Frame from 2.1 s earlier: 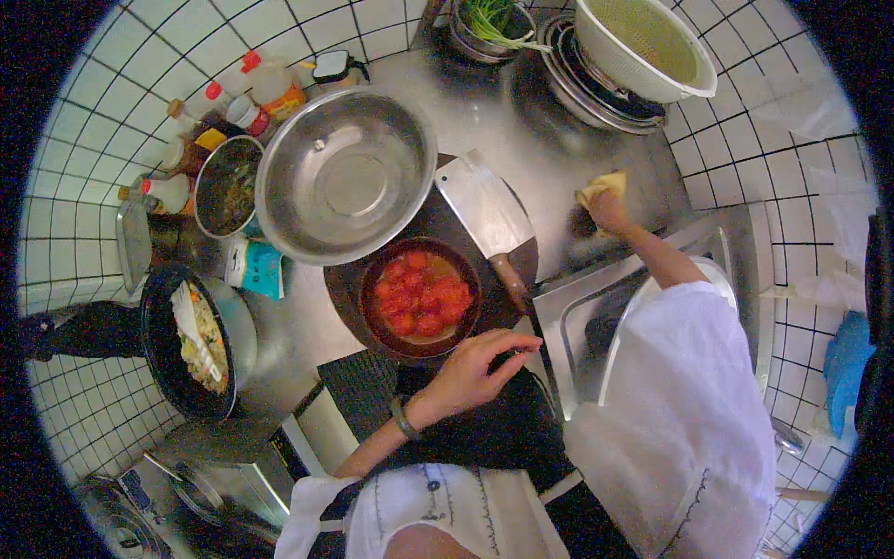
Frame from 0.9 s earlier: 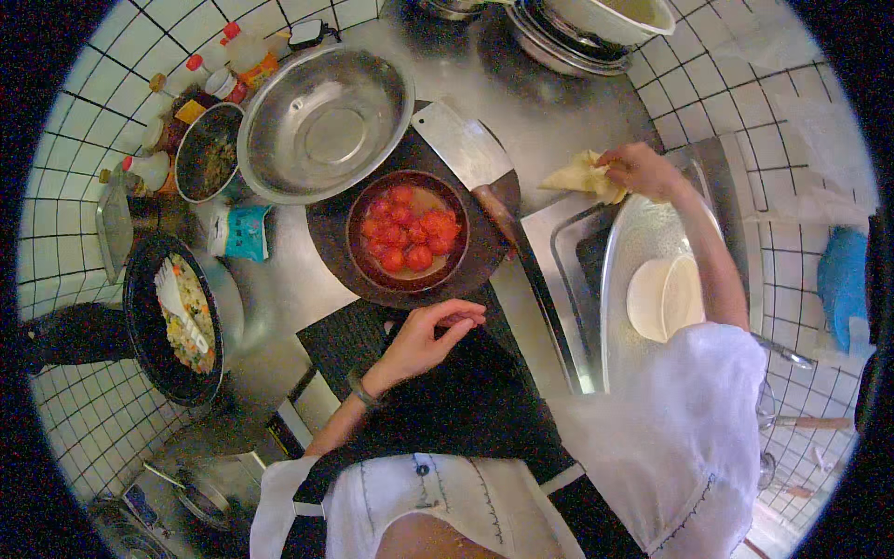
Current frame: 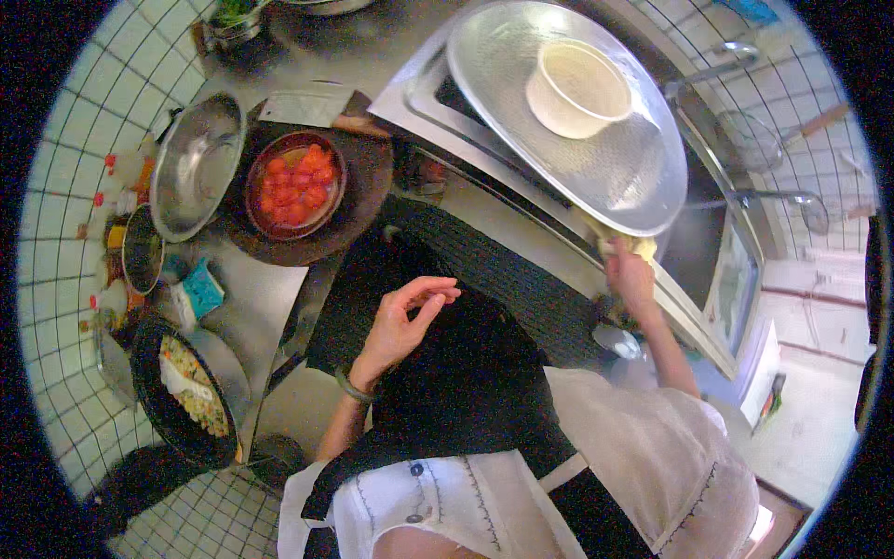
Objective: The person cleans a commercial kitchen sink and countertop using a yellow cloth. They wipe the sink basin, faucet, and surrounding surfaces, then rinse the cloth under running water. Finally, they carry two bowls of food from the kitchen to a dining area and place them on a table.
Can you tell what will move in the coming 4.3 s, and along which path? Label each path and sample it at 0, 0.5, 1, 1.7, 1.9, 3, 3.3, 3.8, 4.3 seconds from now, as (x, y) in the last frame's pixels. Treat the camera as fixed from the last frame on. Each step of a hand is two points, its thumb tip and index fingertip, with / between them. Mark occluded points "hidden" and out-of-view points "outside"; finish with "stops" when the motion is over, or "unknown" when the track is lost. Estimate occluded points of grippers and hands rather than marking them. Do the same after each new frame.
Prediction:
yellow cloth: (623, 246) (737, 190) (722, 206) (629, 182) (719, 165) (535, 72) (674, 157) (705, 313) (683, 326)
cream plastic tub of soaking beans: (578, 88) (578, 88) (578, 88) (578, 88) (578, 88) (451, 126) (382, 201) (374, 73) (347, 19)
left hand: (442, 296)/(451, 281) (452, 299)/(460, 286) (545, 250)/(550, 236) (527, 160)/(523, 153) (541, 108)/(515, 102) (417, 241)/(403, 232) (387, 316)/(352, 294) (360, 141)/(359, 118) (332, 48)/(343, 42)
right hand: (614, 260)/(614, 240) (742, 202)/(736, 199) (744, 186)/(740, 182) (651, 203)/(640, 196) (731, 183)/(729, 168) (524, 82)/(520, 65) (680, 158)/(676, 145) (726, 310)/(723, 300) (715, 325)/(709, 317)

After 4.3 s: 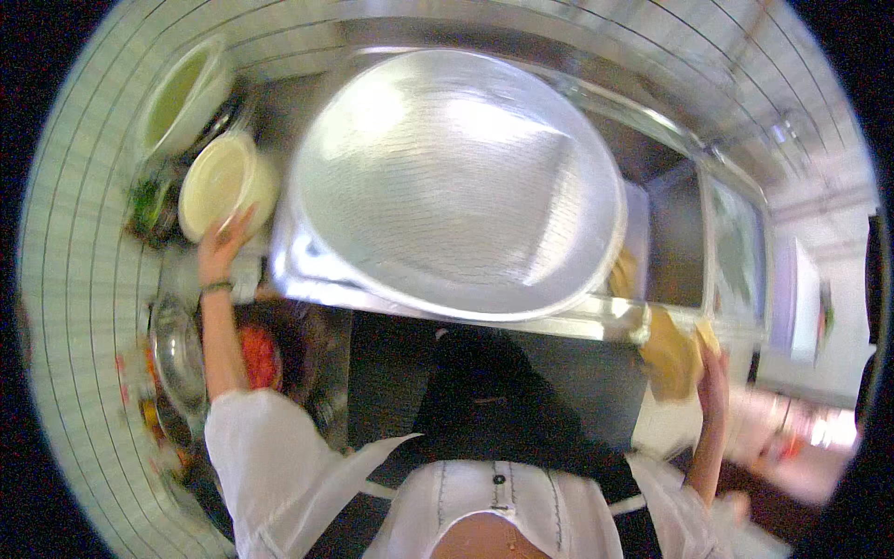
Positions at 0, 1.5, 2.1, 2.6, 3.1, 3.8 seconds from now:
yellow cloth: (675, 355) (614, 320) stops
yellow cloth: (623, 274) (649, 219) (620, 203) (632, 226) (649, 223) (689, 235)
left hand: (224, 232)/(235, 211) (567, 233)/(560, 215) (639, 197)/(626, 193) (649, 232)/(637, 226) (643, 215)/(652, 225) (705, 222)/(701, 229)
right hand: (710, 349)/(703, 337) (659, 204)/(660, 205) (605, 203)/(604, 197) (595, 225)/(600, 210) (652, 205)/(645, 202) (687, 199)/(677, 191)

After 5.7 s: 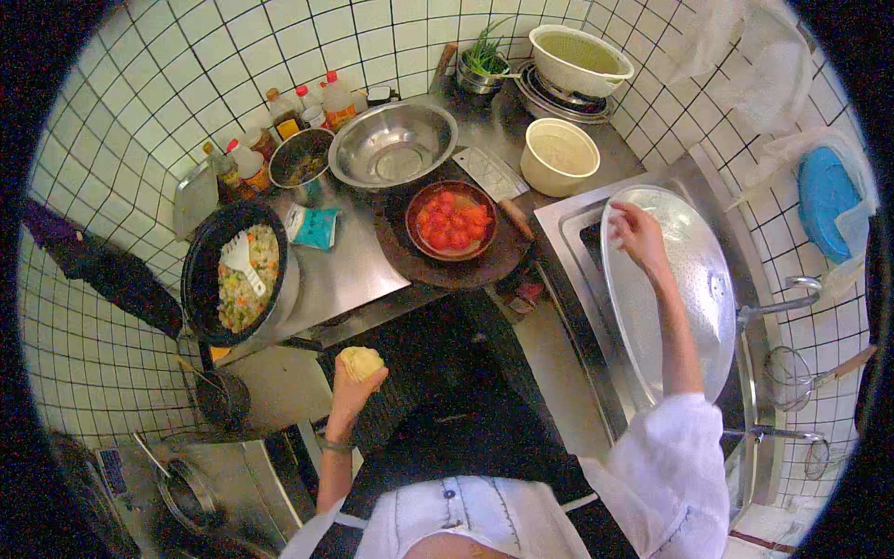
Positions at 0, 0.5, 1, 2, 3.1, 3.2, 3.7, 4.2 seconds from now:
yellow cloth: (360, 363) (346, 307) (364, 281) (365, 302) (309, 340) (317, 349) (287, 380) (352, 391)
cleaver with wooden handle: (493, 179) (493, 179) (494, 177) (407, 80) (318, 124) stops
left hand: (384, 371)/(358, 351) (365, 301)/(347, 300) (383, 278)/(363, 279) (383, 294)/(355, 298) (328, 373)/(317, 372) (329, 374)/(323, 368) (308, 379)/(311, 370) (320, 350)/(314, 343)
right hand: (617, 222)/(611, 207) (492, 123)/(486, 122) (515, 234)/(515, 220) (396, 59)/(403, 54) (294, 311)/(301, 302) (290, 347)/(296, 335) (257, 391)/(262, 385) (308, 354)/(304, 352)

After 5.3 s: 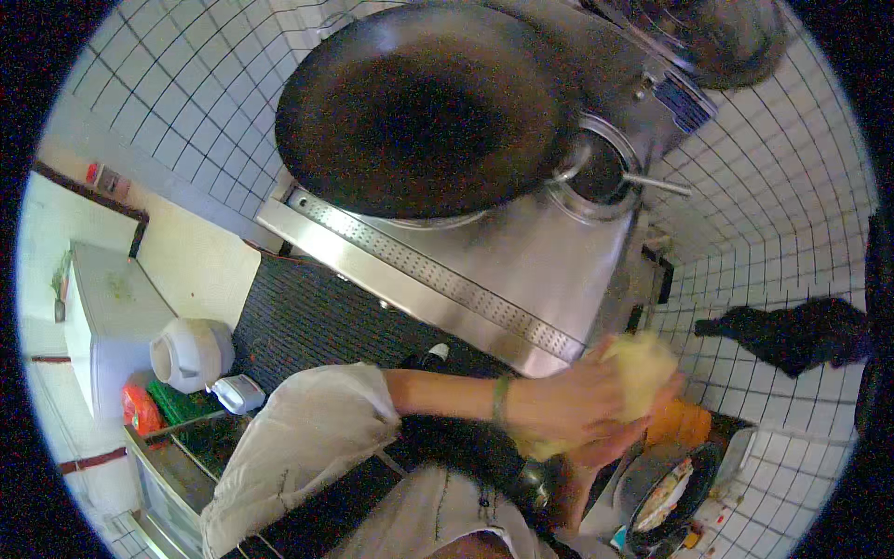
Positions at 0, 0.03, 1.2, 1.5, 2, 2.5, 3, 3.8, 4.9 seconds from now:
yellow cloth: (629, 380) (651, 355) (503, 57) (331, 92) (397, 46) (473, 241) (284, 209) (529, 211) hidden
left hand: (634, 420)/(659, 390) (638, 407)/(664, 377) (328, 356)/(331, 349) (334, 362)/(336, 353) (339, 363)/(340, 355) (343, 326)/(345, 314) (315, 372)/(319, 364) (398, 308)/(405, 299) (523, 299)/(527, 268)
right hand: (651, 426)/(663, 382) (671, 410)/(683, 363) (523, 67)/(511, 57) (315, 118)/(310, 109) (422, 48)/(410, 39) (487, 242)/(472, 234) (297, 197)/(298, 192) (489, 227)/(492, 220) (537, 279)/(533, 283)

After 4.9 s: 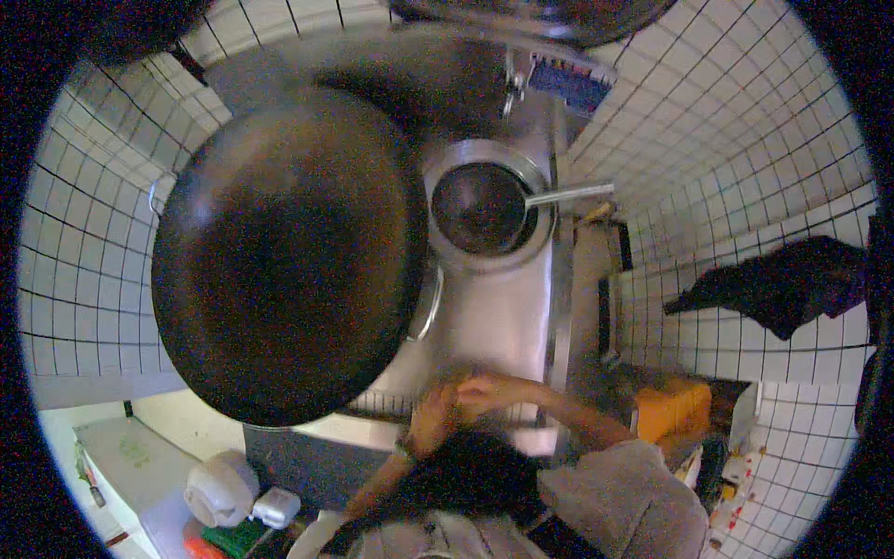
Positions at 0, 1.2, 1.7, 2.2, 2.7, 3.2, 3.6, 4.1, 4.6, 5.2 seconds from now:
yellow cloth: hidden (329, 388) (340, 533) outside outside outside outside outside outside hidden
large steel wok lid: (531, 17) (281, 142) (281, 241) (318, 252) stops
left hand: (462, 414)/(457, 383) (342, 401)/(321, 397) (338, 535)/(339, 530) outside outside outside outside outside outside outside
right hand: (465, 405)/(464, 405) (267, 17)/(280, 24) (223, 137)/(235, 133) (145, 379)/(136, 369) outside outside outside outside outside outside

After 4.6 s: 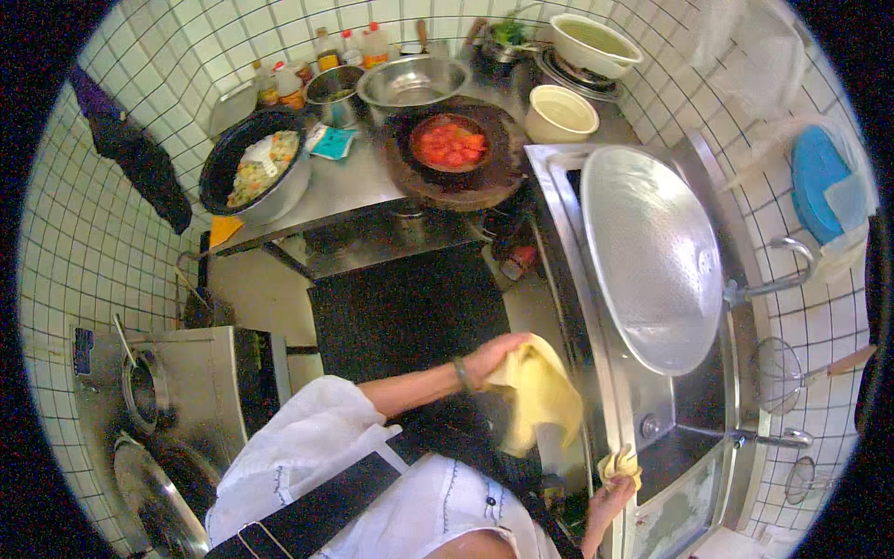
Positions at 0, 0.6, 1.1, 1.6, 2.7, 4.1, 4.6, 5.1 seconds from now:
yellow cloth: (538, 394) (347, 336) (358, 231) (368, 195) (375, 237) (185, 229) (192, 226) (163, 337)
brown bowl of tomatoes: (448, 144) (448, 144) (448, 164) (461, 166) (409, 142) (377, 108) stops
large steel mixing bowl: (412, 81) (412, 81) (412, 81) (412, 81) (407, 121) (378, 102) stops
black pot of fried rice with paddle: (257, 166) (257, 166) (257, 166) (257, 166) (257, 166) (233, 181) (232, 192) (218, 263)
left hand: (525, 336)/(540, 347) (317, 293)/(328, 300) (345, 201)/(353, 190) (362, 132)/(374, 141) (374, 184)/(375, 184) (168, 207)/(179, 205) (197, 185)/(202, 185) (158, 291)/(163, 293)
right hand: (609, 488)/(617, 477) (488, 261)/(498, 251) (463, 185)/(464, 180) (490, 187)/(492, 185) (436, 149)/(434, 144) (297, 161)/(301, 159) (276, 202)/(281, 210) (264, 256)/(276, 266)

